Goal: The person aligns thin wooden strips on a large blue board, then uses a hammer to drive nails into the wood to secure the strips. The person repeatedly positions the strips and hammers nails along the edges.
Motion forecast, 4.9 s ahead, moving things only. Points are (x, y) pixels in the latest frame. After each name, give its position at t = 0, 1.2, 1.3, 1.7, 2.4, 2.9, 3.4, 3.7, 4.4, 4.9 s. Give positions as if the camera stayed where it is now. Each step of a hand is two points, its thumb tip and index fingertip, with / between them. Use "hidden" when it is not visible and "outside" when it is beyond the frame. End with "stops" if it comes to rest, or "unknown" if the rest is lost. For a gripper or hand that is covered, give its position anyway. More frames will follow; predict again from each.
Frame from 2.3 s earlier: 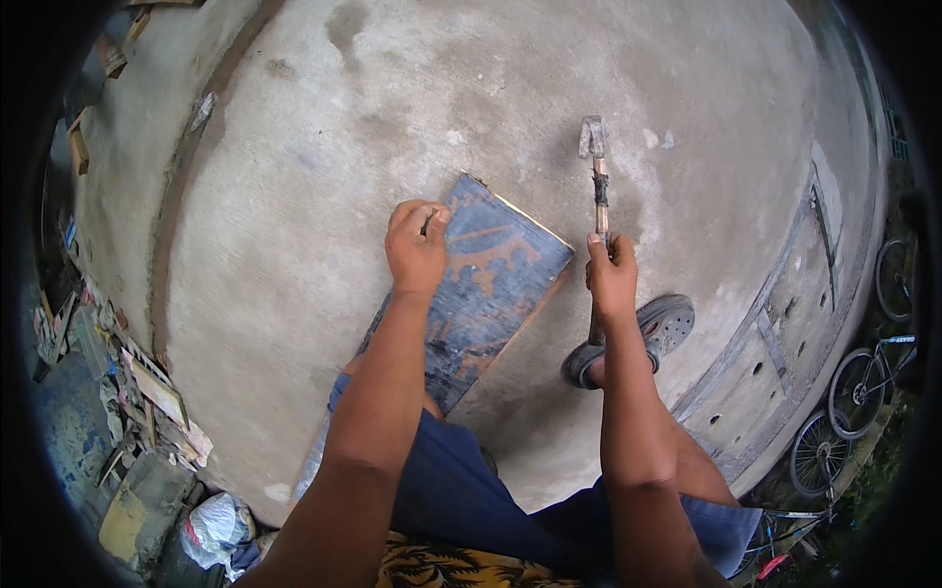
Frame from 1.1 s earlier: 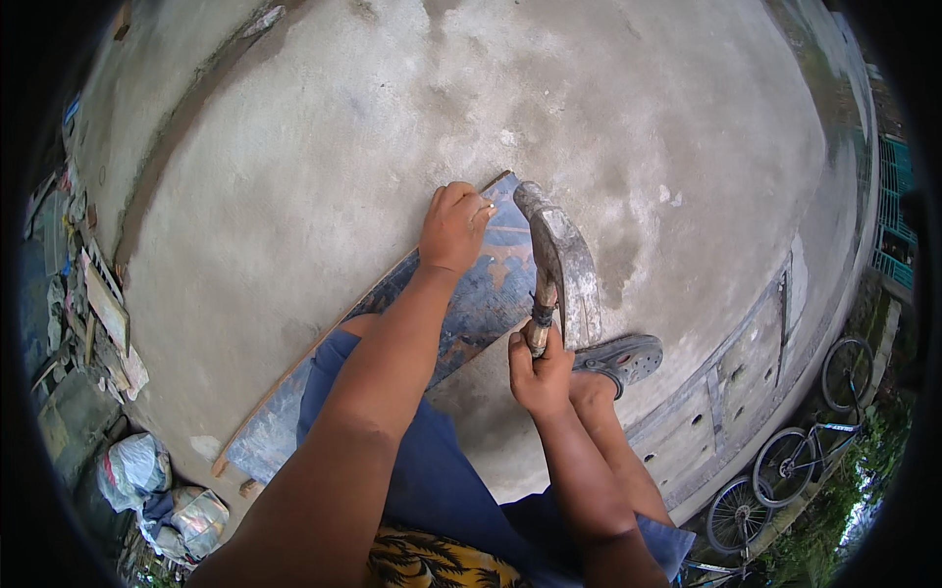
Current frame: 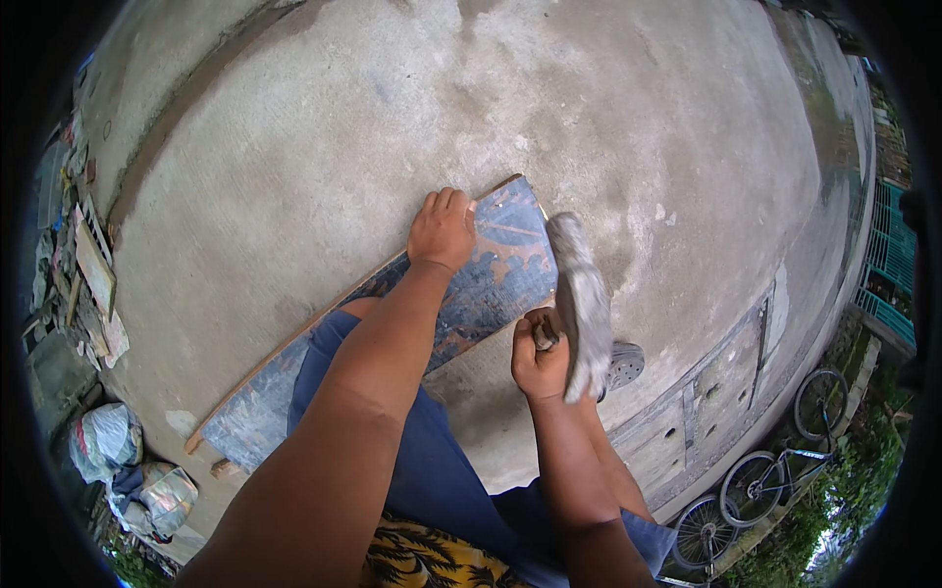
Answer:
claw hammer: (559, 320) (520, 270) (527, 273) (519, 272) (562, 291) (529, 259) (617, 372) (593, 367) (603, 365) (603, 365)
thin wooden strip: hidden hidden hidden hidden hidden hidden (589, 340) (589, 340) (568, 357) (564, 360)
left hand: (470, 208)/(461, 206) (472, 208)/(462, 206) (470, 207)/(459, 204) (473, 206)/(463, 205) (469, 209)/(460, 210) (471, 208)/(461, 207) (449, 188)/(439, 189) (440, 185)/(424, 186) (526, 246)/(537, 216) (535, 285)/(541, 250)
right hand: (523, 322)/(525, 326) (514, 312)/(519, 320) (516, 314)/(521, 318) (520, 310)/(525, 312) (525, 299)/(525, 310) (530, 314)/(537, 310) (618, 394)/(632, 391) (585, 385)/(600, 372) (528, 291)/(533, 253) (531, 285)/(532, 248)

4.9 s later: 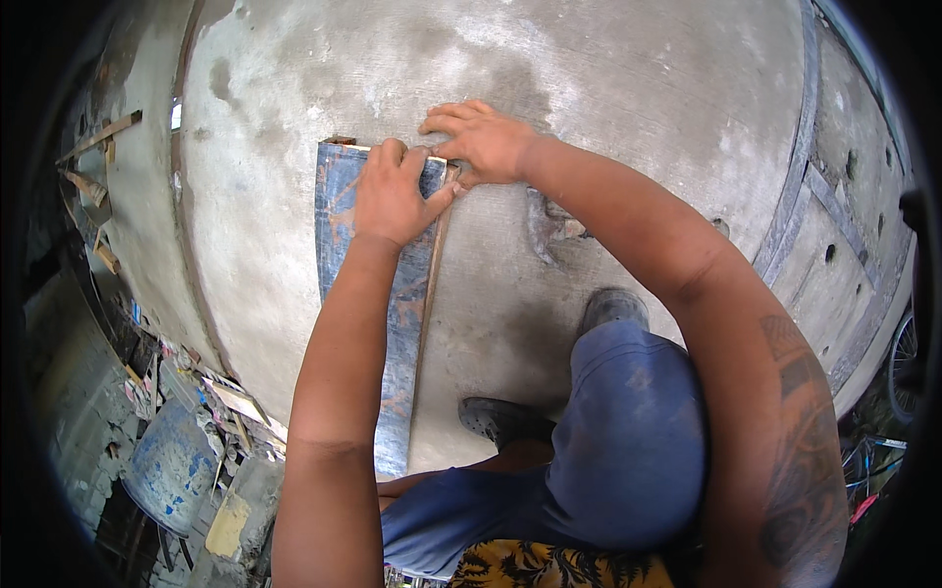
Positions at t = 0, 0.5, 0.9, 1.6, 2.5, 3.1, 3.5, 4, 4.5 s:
thin wooden strip: (433, 279) (430, 277) (432, 280) (433, 283) (433, 281) (434, 283) (433, 282) (432, 281) (432, 300)
right hand: (461, 189)/(432, 156) (464, 190)/(426, 156) (460, 191)/(424, 155) (461, 191)/(424, 157) (461, 193)/(423, 158) (460, 191)/(423, 154) (463, 191)/(423, 156) (464, 189)/(425, 156) (537, 148)/(514, 116)

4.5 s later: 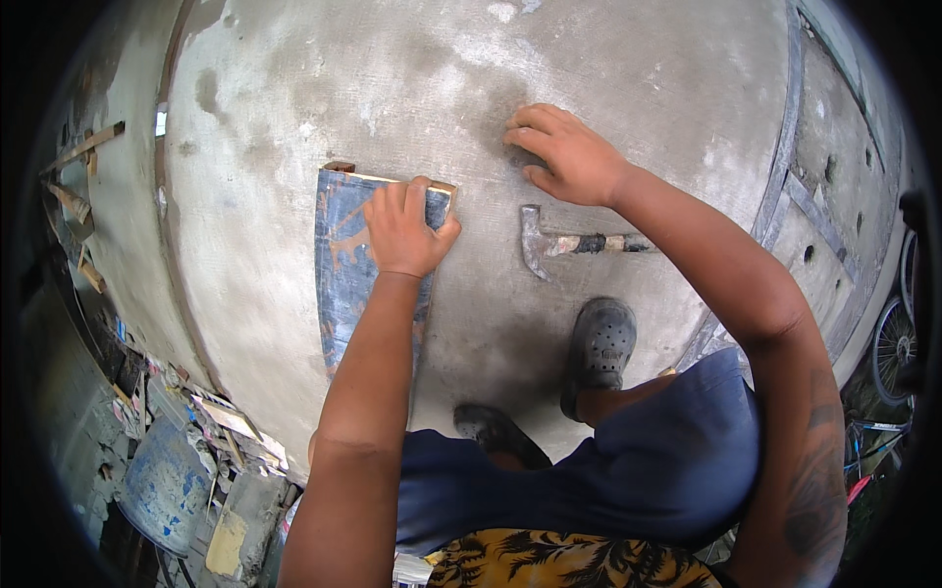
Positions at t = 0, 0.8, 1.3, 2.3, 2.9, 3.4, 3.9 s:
small metal nail: hidden hidden (438, 239) (452, 249) (457, 241) (430, 230) hidden
left hand: (448, 216)/(427, 179) (449, 211)/(426, 171) (389, 224)/(422, 210) (440, 248)/(451, 230) (425, 230)/(437, 224) (432, 221)/(430, 219) (433, 205)/(430, 201)
right hand: (533, 169)/(511, 137) (536, 259)/(520, 236) (447, 265)/(448, 238) (462, 241)/(460, 245) (462, 245)/(455, 248) (464, 244)/(466, 240) (588, 241)/(607, 218)

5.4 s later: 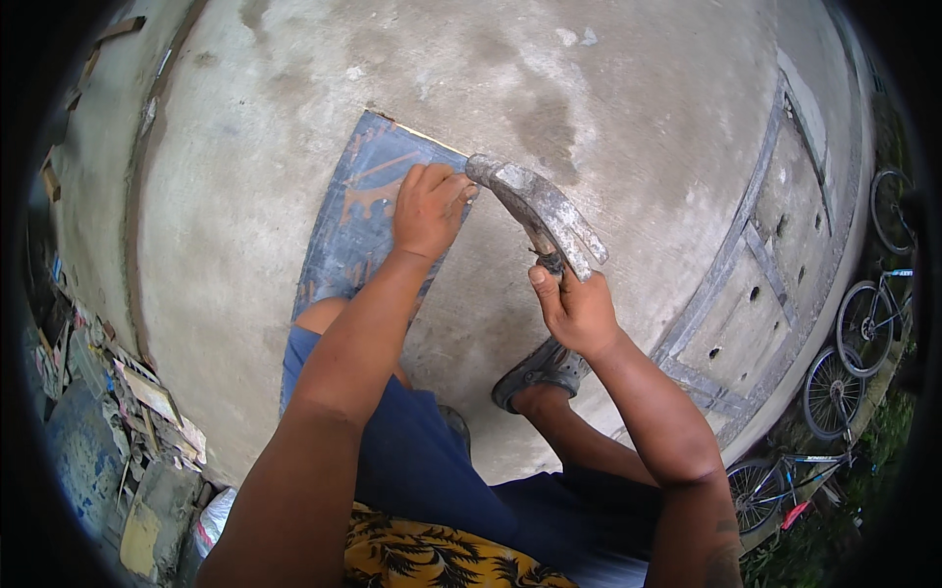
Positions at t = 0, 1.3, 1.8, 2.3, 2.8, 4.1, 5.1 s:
claw hammer: (546, 253) (513, 260) (517, 257) (573, 335) (532, 289) (598, 144) (575, 152)
left hand: (468, 191)/(467, 185) (469, 147)/(454, 147) (473, 145)/(455, 149) (471, 146)/(455, 150) (471, 143)/(453, 147) (436, 202)/(409, 175) (423, 225)/(398, 238)
right hand: (528, 269)/(545, 263) (495, 283)/(505, 278) (516, 284)/(516, 281) (526, 306)/(534, 308) (493, 284)/(495, 277) (576, 146)/(601, 135) (561, 166)/(579, 153)

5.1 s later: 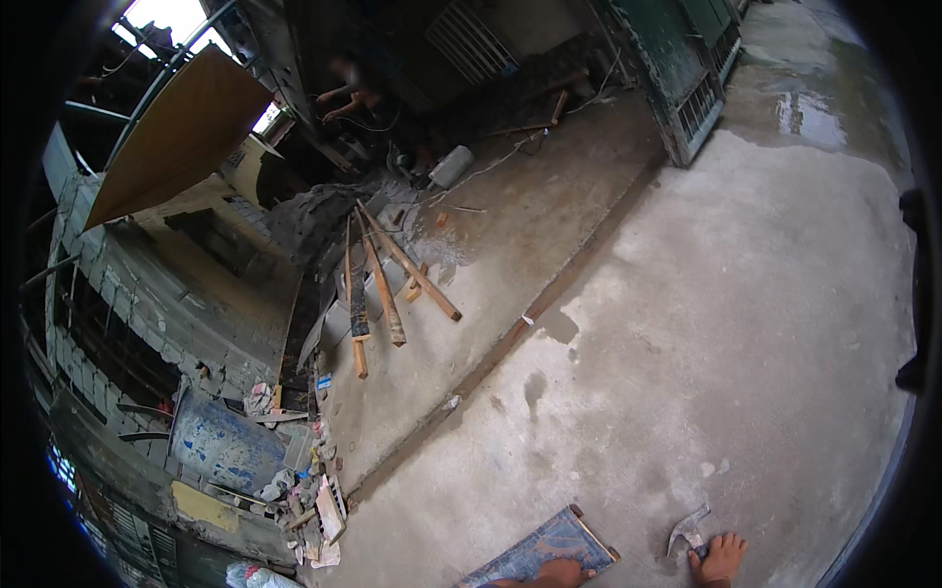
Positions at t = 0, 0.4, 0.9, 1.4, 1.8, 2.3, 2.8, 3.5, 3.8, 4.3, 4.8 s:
claw hammer: (698, 550) (701, 546) (705, 542) (718, 536) (725, 528) (733, 518) (602, 534) outside outside outside outside
left hand: (586, 574)/(570, 575) (601, 575)/(591, 573) (597, 578)/(588, 576) (600, 583)/(596, 578) (608, 581)/(604, 574) outside outside outside outside outside outside
right hand: (691, 557)/(712, 546) (703, 547)/(724, 532) (702, 554)/(722, 539) (712, 549)/(732, 539) (720, 539)/(741, 528) (724, 521)/(746, 505) (600, 549)/(613, 540) outside outside outside outside

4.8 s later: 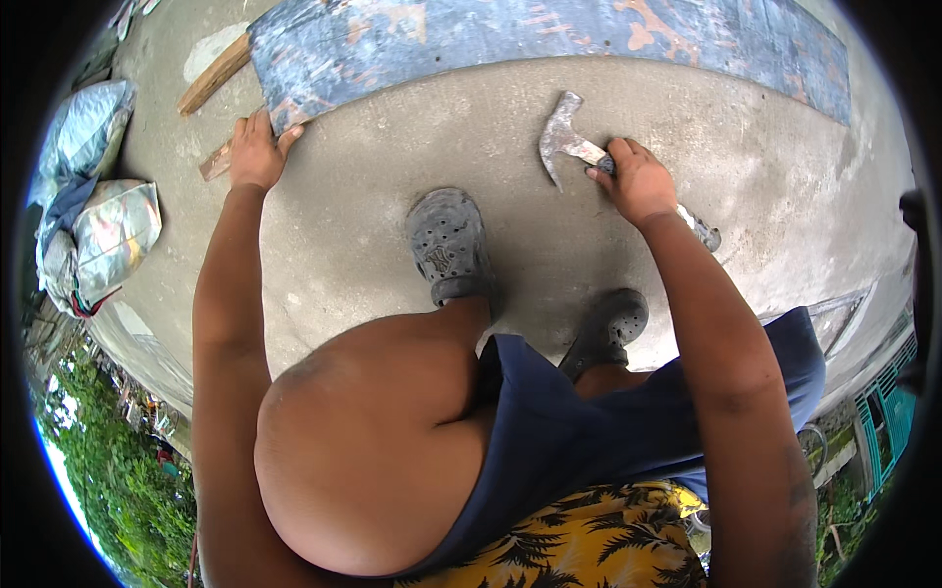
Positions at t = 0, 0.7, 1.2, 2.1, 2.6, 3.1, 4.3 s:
claw hammer: (605, 163) (608, 159) (585, 142) (393, 62) (352, 55) (352, 55) (355, 41)
thin wooden strip: (218, 162) (221, 163) (225, 156) (229, 156) (228, 158) (239, 149) (239, 149)
left hand: (300, 131)/(267, 114) (307, 125)/(273, 110) (311, 118)/(287, 104) (330, 119)/(306, 101) (328, 120)/(299, 103) (326, 181)/(323, 157) (309, 102)/(316, 110)
right hand: (593, 170)/(612, 154) (595, 168)/(615, 153) (568, 154)/(583, 145) (404, 91)/(425, 69) (363, 64)/(382, 35) (366, 59)/(379, 31) (361, 55)/(380, 23)

